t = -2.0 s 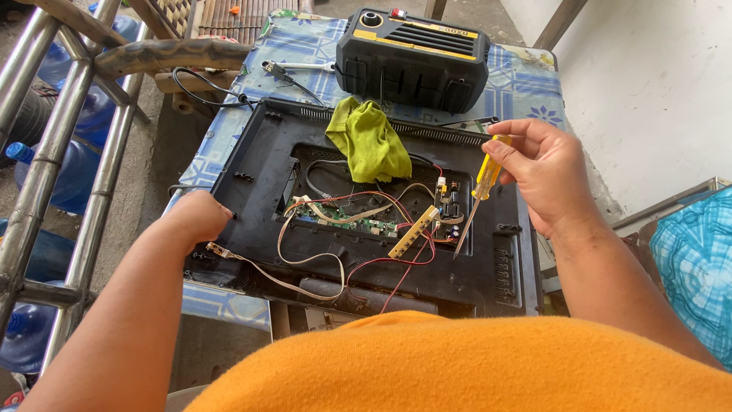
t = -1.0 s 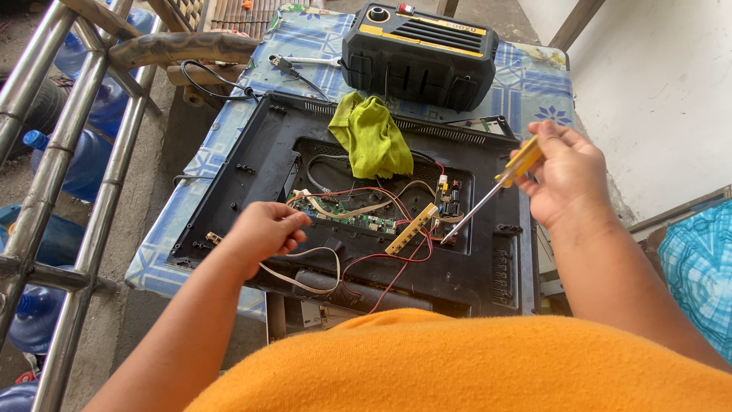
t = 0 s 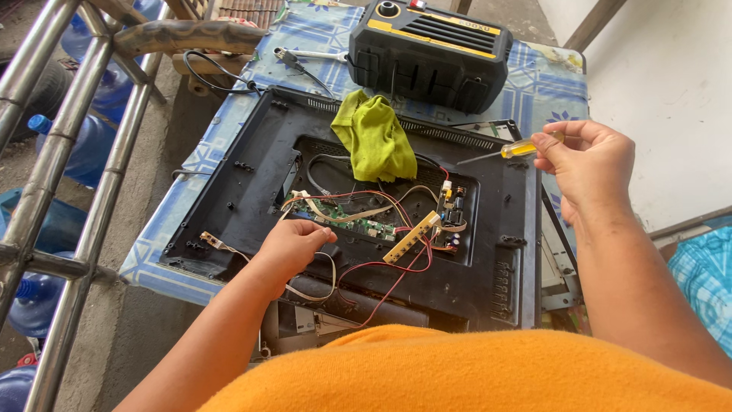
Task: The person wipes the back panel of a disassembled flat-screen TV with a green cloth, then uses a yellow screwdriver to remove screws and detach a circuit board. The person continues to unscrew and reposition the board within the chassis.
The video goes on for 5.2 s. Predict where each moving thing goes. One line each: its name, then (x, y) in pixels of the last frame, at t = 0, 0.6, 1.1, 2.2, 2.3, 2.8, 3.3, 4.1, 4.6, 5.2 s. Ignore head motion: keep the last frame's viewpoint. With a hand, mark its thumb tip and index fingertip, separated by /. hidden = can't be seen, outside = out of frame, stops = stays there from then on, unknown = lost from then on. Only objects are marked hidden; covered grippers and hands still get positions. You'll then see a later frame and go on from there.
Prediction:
yellow-handled screwdriver: (508, 151) (499, 190) (513, 193) (489, 167) (495, 185) (461, 259) (489, 250) (477, 221) stops
narrow green and tan circuit board: (412, 237) (412, 233) (415, 215) (410, 237) (410, 236) (404, 238) (405, 244) stops
left hand: (325, 235)/(331, 243) (399, 248)/(389, 239) (398, 231)/(389, 227) (404, 239)/(394, 246) (403, 239)/(394, 245) (398, 239)/(385, 245) (395, 246)/(382, 254) stops
right hand: (536, 134)/(544, 132) (538, 150)/(539, 154) (554, 155)/(555, 158) (508, 201)/(509, 183) (498, 217)/(504, 190) (495, 279)/(478, 250) (527, 250)/(514, 237) (506, 199)/(498, 200) (505, 193)/(499, 193) (500, 196)/(496, 195)

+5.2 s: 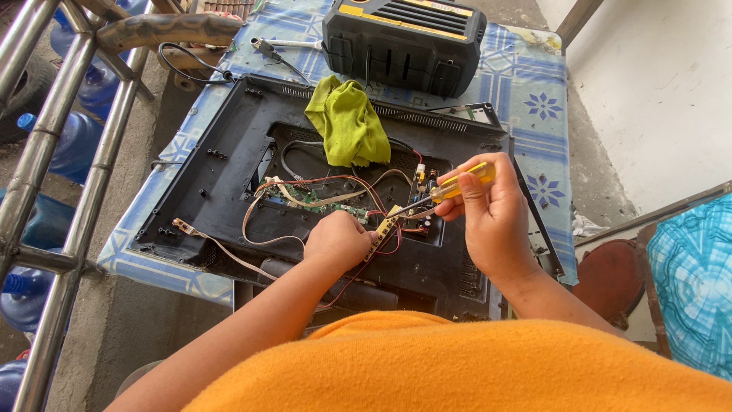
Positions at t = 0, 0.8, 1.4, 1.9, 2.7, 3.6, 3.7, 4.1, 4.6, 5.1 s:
yellow-handled screwdriver: (440, 195) (433, 205) (424, 205) (419, 210) (414, 215) (414, 213) (426, 197) (433, 197) (456, 187) (491, 223)
narrow green and tan circuit board: (383, 231) (384, 231) (380, 231) (380, 233) (381, 232) (382, 231) (380, 233) (382, 232) (384, 231) (409, 226)
left hand: (375, 237)/(364, 240) (375, 237)/(364, 241) (368, 242)/(362, 240) (368, 243)/(361, 242) (369, 242)/(361, 243) (371, 243)/(363, 243) (370, 242)/(364, 243) (370, 243)/(363, 243) (372, 241)/(365, 238) (404, 225)/(402, 239)
right hand: (459, 172)/(458, 173) (452, 180)/(450, 182) (442, 181)/(441, 186) (438, 184)/(435, 189) (431, 192)/(428, 198) (431, 192)/(431, 192) (442, 184)/(443, 181) (454, 177)/(453, 173) (480, 161)/(476, 162) (500, 178)/(497, 183)

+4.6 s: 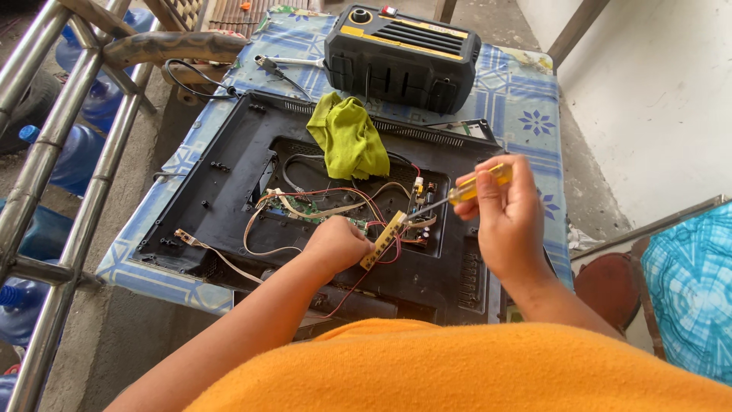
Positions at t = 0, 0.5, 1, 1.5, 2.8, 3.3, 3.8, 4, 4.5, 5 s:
yellow-handled screwdriver: (455, 196) (489, 231) (470, 225) (491, 196) (496, 214) (496, 211) (497, 212) (496, 211) (535, 198) (530, 196)
narrow green and tan circuit board: (384, 239) (409, 234) (420, 227) (444, 189) (442, 209) (445, 208) (446, 210) (445, 213) stops
left hand: (373, 249)/(366, 246) (404, 233)/(403, 247) (416, 235)/(410, 237) (409, 214)/(411, 227) (416, 209)/(407, 220) (416, 211)/(408, 222) (417, 213)/(408, 223) stops
right hand: (478, 171)/(474, 171) (498, 187)/(495, 192) (436, 233)/(433, 214) (474, 163)/(481, 172) (497, 205)/(495, 206) (500, 201)/(497, 207) (500, 204)/(497, 209) (496, 201)/(498, 208) (536, 179)/(546, 194) (515, 193)/(527, 197)

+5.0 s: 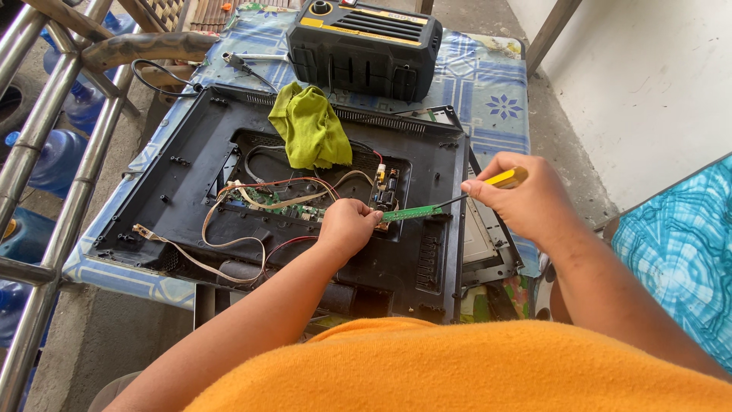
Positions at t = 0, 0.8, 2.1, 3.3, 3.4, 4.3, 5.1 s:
yellow-handled screwdriver: (480, 188) (376, 217) (368, 191) stops
green cloth: (309, 127) (309, 127) (402, 203) (436, 203) (425, 216) (433, 214) (405, 198)
narrow green and tan circuit board: (409, 213) (382, 177) (406, 191) (407, 207) stops
left hand: (381, 214)/(372, 220) (362, 205)/(362, 213) (408, 222)/(402, 224) (406, 240)/(397, 238) stops
right hand: (465, 185)/(478, 188) (394, 242)/(384, 208) (404, 203)/(402, 187) (446, 169)/(442, 163) (423, 199)/(433, 184) (414, 225)/(407, 191) (407, 220)/(408, 180)

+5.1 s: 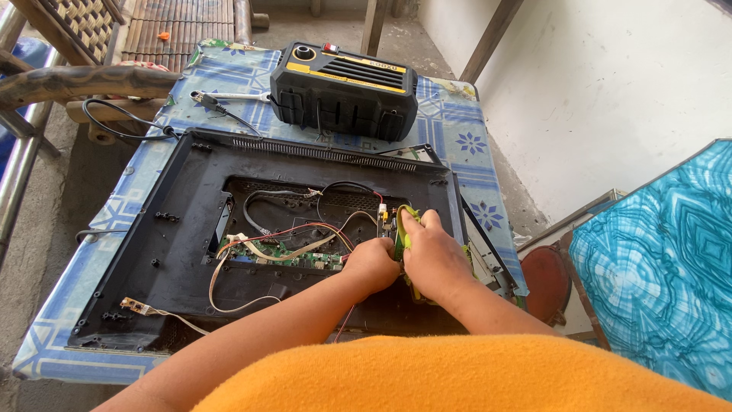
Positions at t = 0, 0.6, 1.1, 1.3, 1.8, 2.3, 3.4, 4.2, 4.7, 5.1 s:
green cloth: (409, 232) (452, 263) (459, 260) (456, 263) (459, 262) (463, 263) (449, 267) (489, 314) (485, 315) (491, 288)
narrow green and tan circuit board: (399, 237) (398, 232) (398, 231) (395, 234) (396, 231) (396, 233) (403, 238) (436, 240) (437, 239) (410, 213)
left hand: (397, 269)/(392, 265) (394, 265)/(396, 257) (401, 271)/(390, 262) (395, 264)/(394, 254) (399, 267)/(394, 257) (397, 266)/(393, 257) (402, 280)/(392, 263) (391, 215)/(395, 233) (425, 254)/(401, 251) (402, 228)/(396, 239)
right hand: (410, 253)/(406, 214) (417, 278)/(396, 245) (420, 253)/(396, 231) (420, 270)/(395, 250) (416, 265)/(391, 240) (414, 263)/(394, 248) (428, 290)/(403, 277) (468, 279)/(431, 261) (462, 271)/(456, 267) (495, 237)/(493, 227)

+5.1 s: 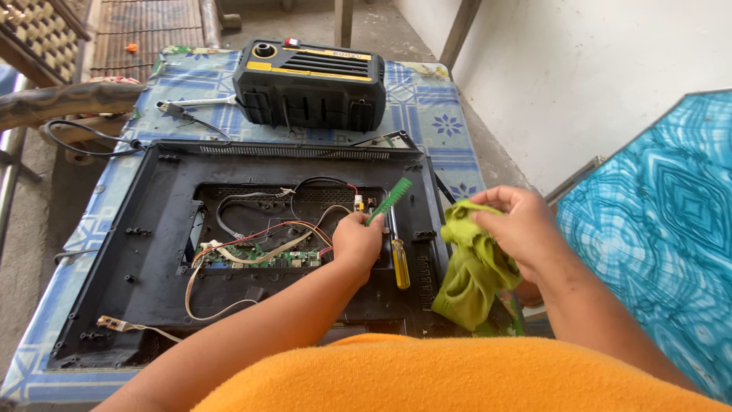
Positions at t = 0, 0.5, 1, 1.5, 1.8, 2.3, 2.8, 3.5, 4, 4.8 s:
yellow-handled screwdriver: (397, 241) (397, 241) (397, 241) (397, 241) (397, 241) (397, 241) (399, 243) (484, 239) (442, 260) (437, 256)
green cloth: (475, 265) (395, 203) (422, 200) (418, 214) (465, 289) (406, 321) (351, 313) stops
narrow green and tan circuit board: (389, 200) (355, 200) (356, 200) (356, 200) (357, 201) (365, 202) (393, 191) (425, 241) (422, 268) (425, 273)
left hand: (382, 217)/(378, 228) (353, 225)/(349, 233) (356, 224)/(354, 233) (355, 224)/(354, 232) (355, 223)/(355, 232) (362, 220)/(363, 231) (382, 211)/(376, 219) (397, 240)/(394, 230) (410, 245)/(405, 208) (429, 282)/(415, 238)
right hand: (472, 214)/(470, 204) (357, 173)/(346, 163) (431, 174)/(420, 164) (414, 223)/(415, 186) (453, 253)/(444, 244) (421, 312)/(409, 302) (391, 261)/(408, 237) (452, 243)/(454, 246) (428, 287)/(434, 284) (435, 289)/(440, 272)

